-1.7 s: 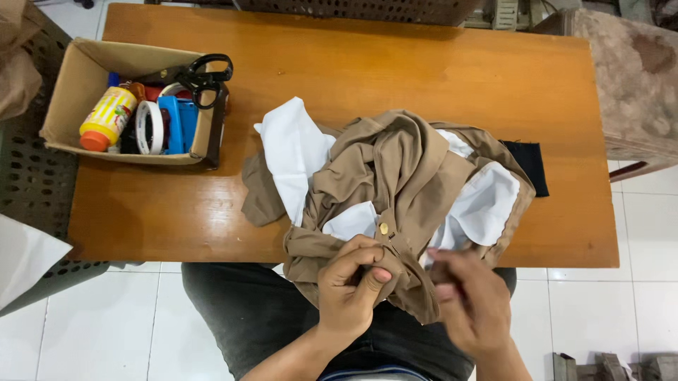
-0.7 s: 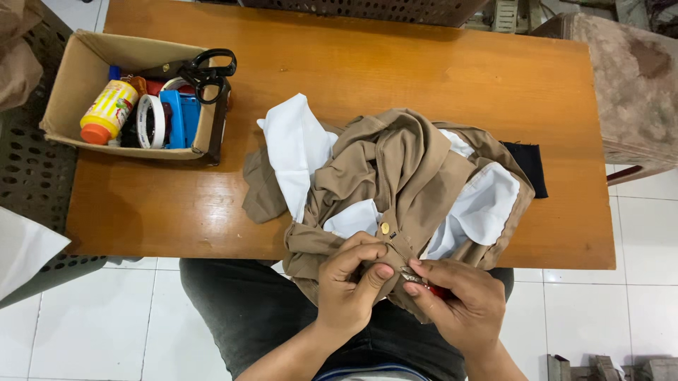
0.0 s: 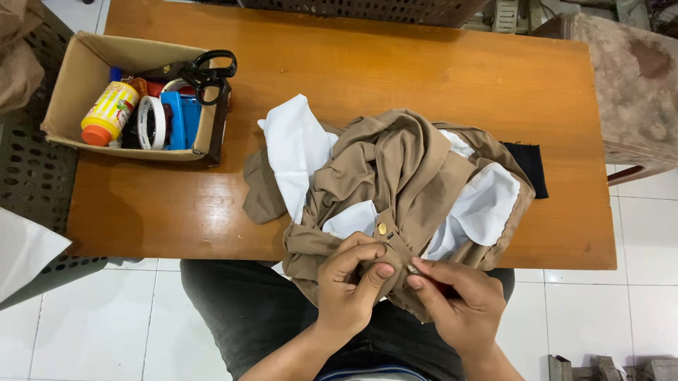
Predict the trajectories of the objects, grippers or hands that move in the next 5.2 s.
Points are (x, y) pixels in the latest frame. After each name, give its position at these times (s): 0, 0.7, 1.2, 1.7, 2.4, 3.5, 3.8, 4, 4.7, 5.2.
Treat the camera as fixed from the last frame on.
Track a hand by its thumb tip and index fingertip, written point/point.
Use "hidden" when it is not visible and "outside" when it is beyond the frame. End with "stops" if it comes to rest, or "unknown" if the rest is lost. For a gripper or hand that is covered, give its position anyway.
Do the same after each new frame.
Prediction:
red thread snips: (427, 278) (435, 282) (442, 272) (435, 267) (421, 300) (413, 289) (413, 289) (413, 288) (408, 284) (409, 284)
left hand: (391, 265)/(389, 261) (367, 256)/(382, 258) (402, 289)/(379, 231) (391, 270)/(402, 263) (395, 273)/(390, 274) (392, 273)/(392, 269) stops
right hand: (410, 279)/(419, 265) (406, 279)/(406, 267) (418, 265)/(414, 278) (414, 265)/(405, 274) (412, 301)/(423, 282) (410, 291)/(416, 279) (409, 290)/(417, 276) (410, 289)/(416, 277) (412, 287)/(414, 275) (417, 286)/(418, 269)

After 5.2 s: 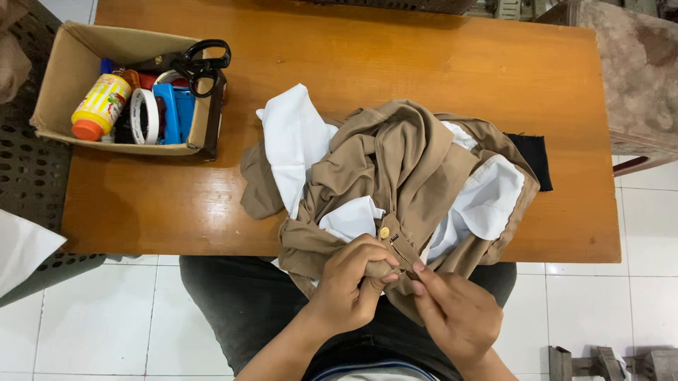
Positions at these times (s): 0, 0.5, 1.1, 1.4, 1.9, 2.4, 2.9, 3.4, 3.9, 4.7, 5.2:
red thread snips: (410, 281) (411, 280) (410, 279) (410, 278) (410, 278) (439, 294) (447, 274) (473, 266) (505, 274) (506, 251) hidden
left hand: (394, 269)/(393, 265) (392, 269)/(397, 262) (393, 274)/(397, 263) (394, 272)/(397, 262) (394, 272)/(396, 262) (394, 271)/(394, 261) (395, 274)/(380, 222) (389, 252)/(389, 252) (351, 259)/(324, 247) (333, 209)/(331, 224) (298, 195)/(308, 197)
right hand: (418, 282)/(419, 265) (411, 283)/(417, 268) (413, 282)/(417, 270) (413, 279)/(417, 268) (411, 281)/(416, 269) (425, 283)/(432, 261) (415, 269)/(416, 266) (421, 249)/(464, 273) (464, 254)/(495, 273) (482, 219)/(498, 252) (414, 255)/(430, 280)

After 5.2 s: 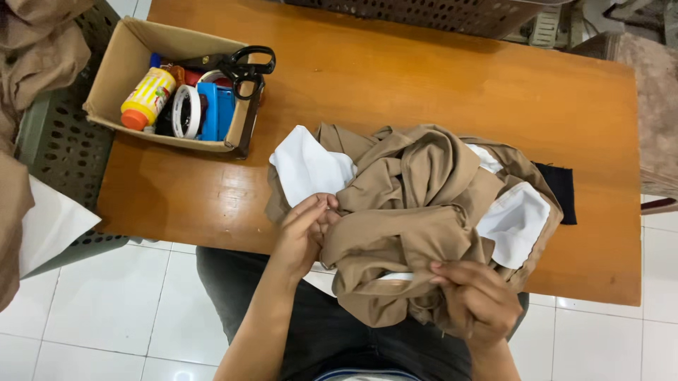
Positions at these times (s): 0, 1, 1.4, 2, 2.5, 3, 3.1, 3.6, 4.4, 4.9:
red thread snips: hidden hidden (471, 285) (470, 278) (463, 274) (463, 277) (463, 277) (460, 275) (493, 237) (496, 259)
left hand: (325, 202)/(334, 205) (348, 236)/(357, 223) (370, 260)/(382, 236) (378, 256)/(386, 260) (373, 251)/(385, 248) (376, 264)/(385, 258) (368, 281)/(385, 253) (381, 251)/(363, 265) (350, 233)/(349, 228) (386, 234)/(373, 211)
right hand: (436, 275)/(449, 302) (413, 280)/(433, 302) (442, 260)/(463, 290) (444, 258)/(466, 285) (438, 256)/(459, 282) (438, 259)/(457, 285) (437, 258)/(457, 284) (434, 259)/(453, 284) (475, 215)/(481, 247) (490, 239)/(476, 264)

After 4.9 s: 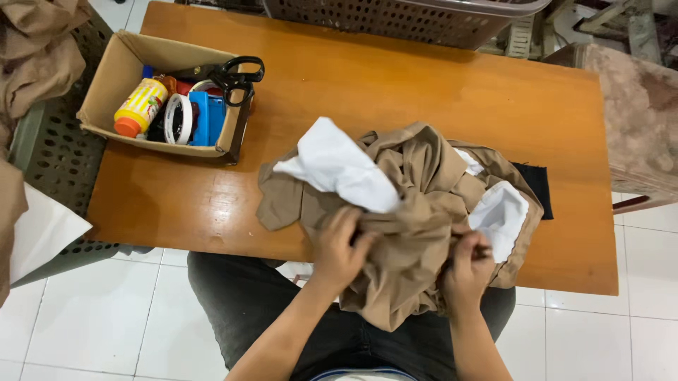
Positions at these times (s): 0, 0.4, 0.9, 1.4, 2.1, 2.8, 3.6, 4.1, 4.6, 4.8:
brown trousers with white pockets: (400, 218) (376, 215) (389, 215) (397, 222) (397, 220) (395, 218) (392, 223) stops
red thread snips: (480, 252) (481, 281) (468, 271) (462, 273) (451, 278) hidden hidden hidden hidden hidden
left hand: (374, 231)/(362, 211) (243, 195)/(243, 181) (268, 201)/(265, 177) (380, 221)/(377, 190) (378, 250)/(387, 230) (343, 224)/(362, 234) (319, 273)/(309, 268) (331, 284)/(342, 271) (330, 296)/(355, 273) (338, 299)/(363, 273)
right hand: (473, 233)/(461, 258) (452, 263)/(476, 281) (446, 248)/(463, 273) (387, 213)/(413, 230) (402, 268)/(445, 283) (376, 348)/(370, 324) (434, 355)/(430, 353) outside (396, 349)/(442, 380) (392, 323)/(438, 360)

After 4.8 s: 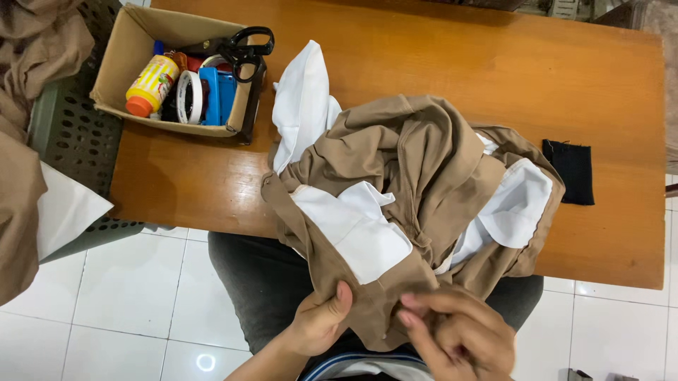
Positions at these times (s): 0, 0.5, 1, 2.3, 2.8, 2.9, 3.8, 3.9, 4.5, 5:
red thread snips: hidden (441, 332) (460, 326) (434, 308) (426, 302) (426, 301) (430, 302) (427, 302) stops
left hand: (347, 284)/(375, 258) (365, 298)/(400, 270) (373, 307)/(403, 271) (400, 299)/(426, 283) (403, 303)/(429, 280) (403, 302)/(431, 282) (402, 303)/(426, 285) (402, 301)/(430, 289) (402, 302)/(431, 283) (402, 302)/(429, 281)
right hand: (401, 314)/(449, 355) (400, 284)/(431, 324) (401, 289)/(442, 324) (416, 323)/(430, 282) (414, 305)/(424, 284) stops

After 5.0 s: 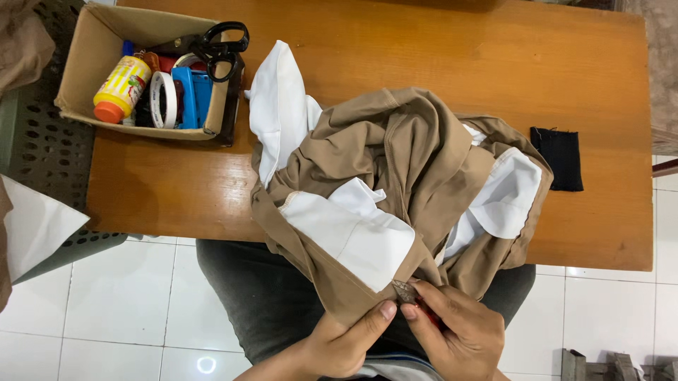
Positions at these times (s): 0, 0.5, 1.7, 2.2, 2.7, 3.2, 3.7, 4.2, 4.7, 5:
brown trousers with white pockets: (399, 199) (399, 199) (390, 212) (384, 214) (380, 215) stops
red thread snips: (416, 301) (420, 301) (440, 307) (433, 315) (428, 315) (418, 311) (421, 312) (424, 311) (418, 307) (456, 320)
left hand: (394, 307)/(421, 283) (395, 308)/(423, 285) (385, 285)/(374, 307) (387, 298)/(371, 323) (388, 296)/(378, 314) (391, 292)/(387, 304) (390, 291)/(390, 303) (389, 290)/(381, 307) (388, 285)/(390, 299) (383, 282)/(345, 320)
right hand: (407, 306)/(414, 286) (411, 303)/(411, 287) (425, 311)/(422, 277) (405, 327)/(413, 294) (405, 327)/(414, 298) (407, 322)/(413, 297) (409, 319)/(415, 299) (405, 319)/(416, 295) (411, 311)/(415, 295) (398, 343)/(424, 289)

